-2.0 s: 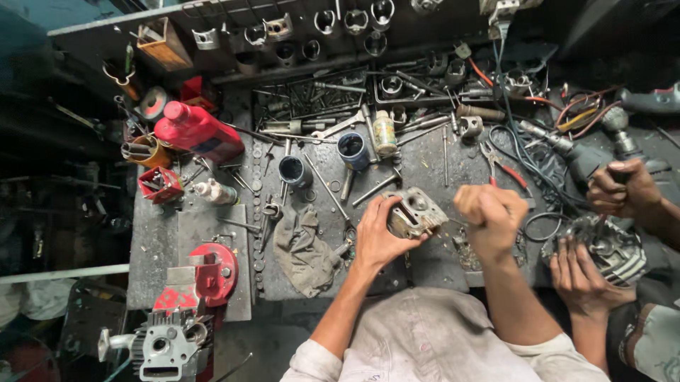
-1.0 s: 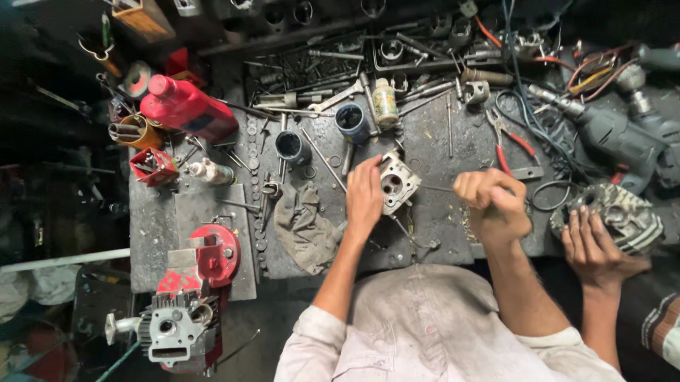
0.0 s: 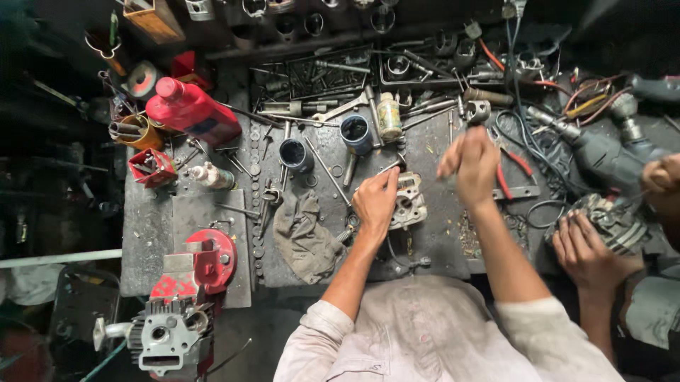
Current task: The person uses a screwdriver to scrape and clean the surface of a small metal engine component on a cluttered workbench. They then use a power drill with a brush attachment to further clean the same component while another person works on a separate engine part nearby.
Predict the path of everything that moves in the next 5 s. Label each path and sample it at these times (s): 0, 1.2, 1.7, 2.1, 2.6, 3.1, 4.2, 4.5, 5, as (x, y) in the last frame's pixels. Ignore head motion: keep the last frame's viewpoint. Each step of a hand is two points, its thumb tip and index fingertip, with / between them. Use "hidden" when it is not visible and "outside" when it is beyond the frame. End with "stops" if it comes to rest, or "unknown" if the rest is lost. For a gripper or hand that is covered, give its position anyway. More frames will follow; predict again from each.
small metal cylinder head: (405, 201) (402, 208) (403, 212) (422, 213) (400, 192) (402, 196) (407, 194) (407, 199) (404, 203)
long screwdriver with dark green handle: (446, 173) (449, 205) (466, 190) (476, 216) (459, 197) (434, 198) (420, 229) (437, 193) (444, 203)
left hand: (395, 169)/(390, 169) (386, 181)/(373, 192) (385, 200)/(372, 186) (435, 228)/(402, 192) (403, 218)/(390, 177) (413, 209)/(399, 178) (415, 207)/(402, 178) (414, 209)/(401, 179) (410, 214)/(404, 183)
right hand: (458, 147)/(449, 163) (491, 187)/(480, 210) (514, 169)/(497, 194) (518, 219)/(516, 232) (501, 221)/(496, 225) (442, 209)/(453, 216) (416, 255)/(425, 250) (439, 203)/(445, 212) (478, 199)/(478, 208)

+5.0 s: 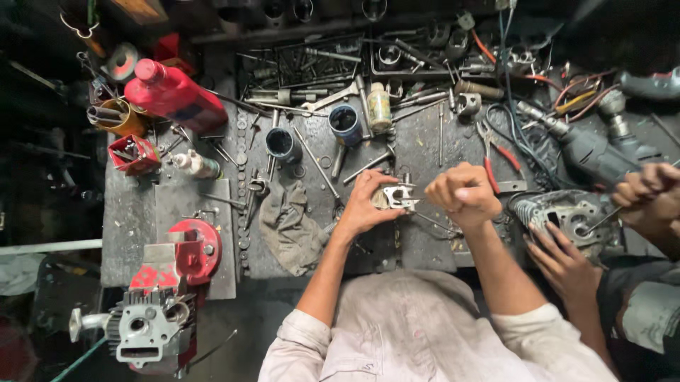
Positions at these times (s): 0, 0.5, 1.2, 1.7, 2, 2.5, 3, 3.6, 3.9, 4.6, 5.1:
small metal cylinder head: (394, 198) (399, 196) (400, 195) (394, 204) (386, 198) (377, 199) (376, 205) stops
long screwdriver with dark green handle: (432, 197) (432, 196) (457, 206) (443, 208) (430, 218) (431, 225) (413, 248) (413, 241) (425, 216) (431, 203) (428, 206)
left hand: (400, 210)/(394, 178) (408, 209)/(401, 177) (408, 210)/(401, 178) (388, 217)/(394, 185) (390, 221)/(375, 180) (392, 214)/(350, 181) (392, 213)/(350, 179) (397, 218)/(351, 177) (389, 222)/(357, 176) stops
right hand: (466, 193)/(467, 203) (466, 199)/(464, 211) (495, 234)/(488, 238) (482, 234)/(476, 239) (462, 257)/(462, 254) (473, 257)/(468, 258) (433, 288)/(441, 280) (444, 282)/(446, 278) (464, 235)/(465, 235) (482, 208)/(477, 213) (472, 213)/(471, 213)

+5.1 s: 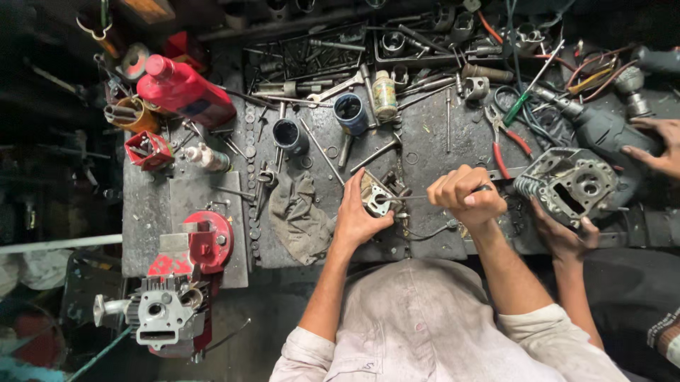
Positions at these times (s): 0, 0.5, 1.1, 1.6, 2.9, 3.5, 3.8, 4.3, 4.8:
small metal cylinder head: (380, 196) (380, 197) (381, 200) (382, 200) (391, 194) (392, 190) stops
long screwdriver with dark green handle: (428, 196) (406, 181) (430, 170) (427, 176) (457, 177) (453, 183) (450, 190) (457, 195) (445, 194)
left hand: (390, 213)/(359, 166) (390, 216)/(362, 168) (391, 217)/(362, 168) (391, 218)/(362, 170) (392, 216)/(390, 162) stops
right hand: (473, 203)/(473, 203) (437, 150)/(444, 166) (473, 137)/(474, 153) (465, 140)/(466, 154) (509, 151)/(504, 168) (508, 164)/(498, 179) (505, 182)/(500, 189) (516, 196)/(502, 207) (487, 202)/(487, 212)

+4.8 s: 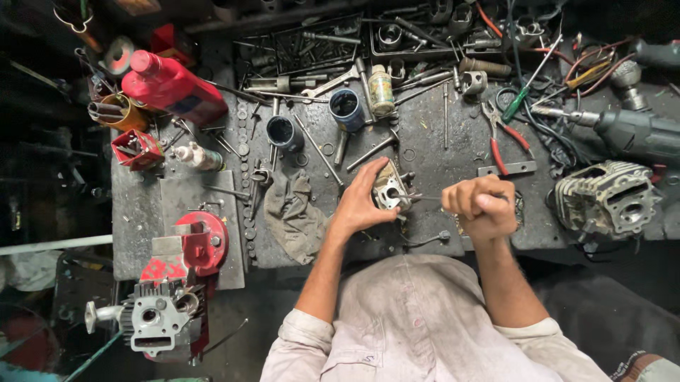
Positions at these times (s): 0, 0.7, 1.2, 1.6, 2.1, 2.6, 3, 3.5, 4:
small metal cylinder head: (391, 190) (400, 193) stops
long screwdriver with dark green handle: (442, 197) (432, 217) (420, 225) (420, 252) (431, 228) (438, 242) (431, 207) (443, 203) (425, 202)
left hand: (396, 213)/(384, 161) (409, 214)/(385, 167) (410, 219)/(386, 170) (409, 215)/(384, 170) (419, 211)/(390, 170) stops
right hand: (484, 205)/(483, 215) (469, 249)/(476, 248) (440, 269)/(455, 253) (440, 303)/(457, 295) (450, 267)/(462, 266) (464, 283)/(468, 282) (463, 217)/(475, 228) (469, 216)/(485, 222) (449, 205)/(461, 214)

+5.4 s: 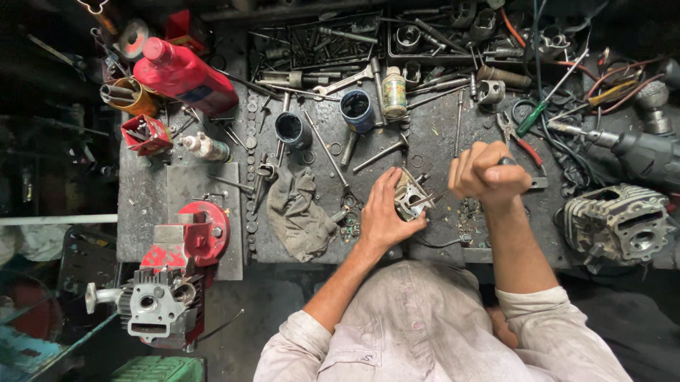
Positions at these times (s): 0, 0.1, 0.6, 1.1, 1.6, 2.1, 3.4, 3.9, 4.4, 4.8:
long screwdriver with dark green handle: (448, 190) (455, 184) (476, 209) (467, 209) (439, 243) (424, 238) stops
right hand: (500, 173)/(504, 175) (508, 159)/(507, 165) (537, 216)/(529, 222) (522, 235)/(519, 227) (453, 299)/(467, 289) (427, 300)/(443, 289) (441, 300)/(450, 291) (439, 301)/(448, 296) (435, 299)/(443, 294) (428, 299)/(439, 291)

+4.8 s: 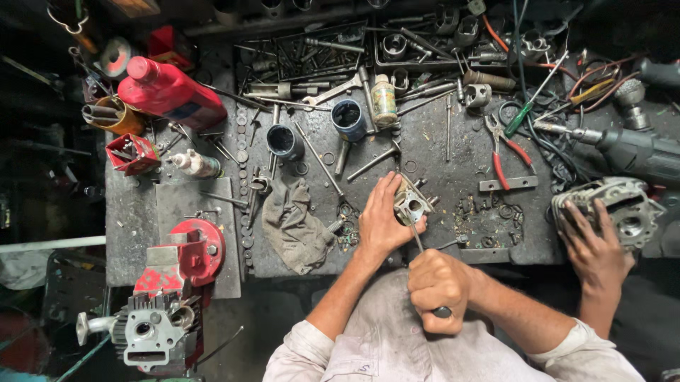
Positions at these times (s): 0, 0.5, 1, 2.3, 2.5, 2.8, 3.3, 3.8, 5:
long screwdriver with dark green handle: (421, 248) (423, 185) (411, 163) (438, 178) (433, 186) (443, 192) (445, 194) (451, 210) (434, 186)
right hand: (427, 308)/(438, 300) (421, 168)/(445, 176) (394, 114)/(389, 101) (434, 158)/(411, 134) (435, 163)/(413, 140) (442, 176)/(427, 165) (461, 190)/(465, 204) (490, 216)/(481, 228) (422, 172)/(445, 186)

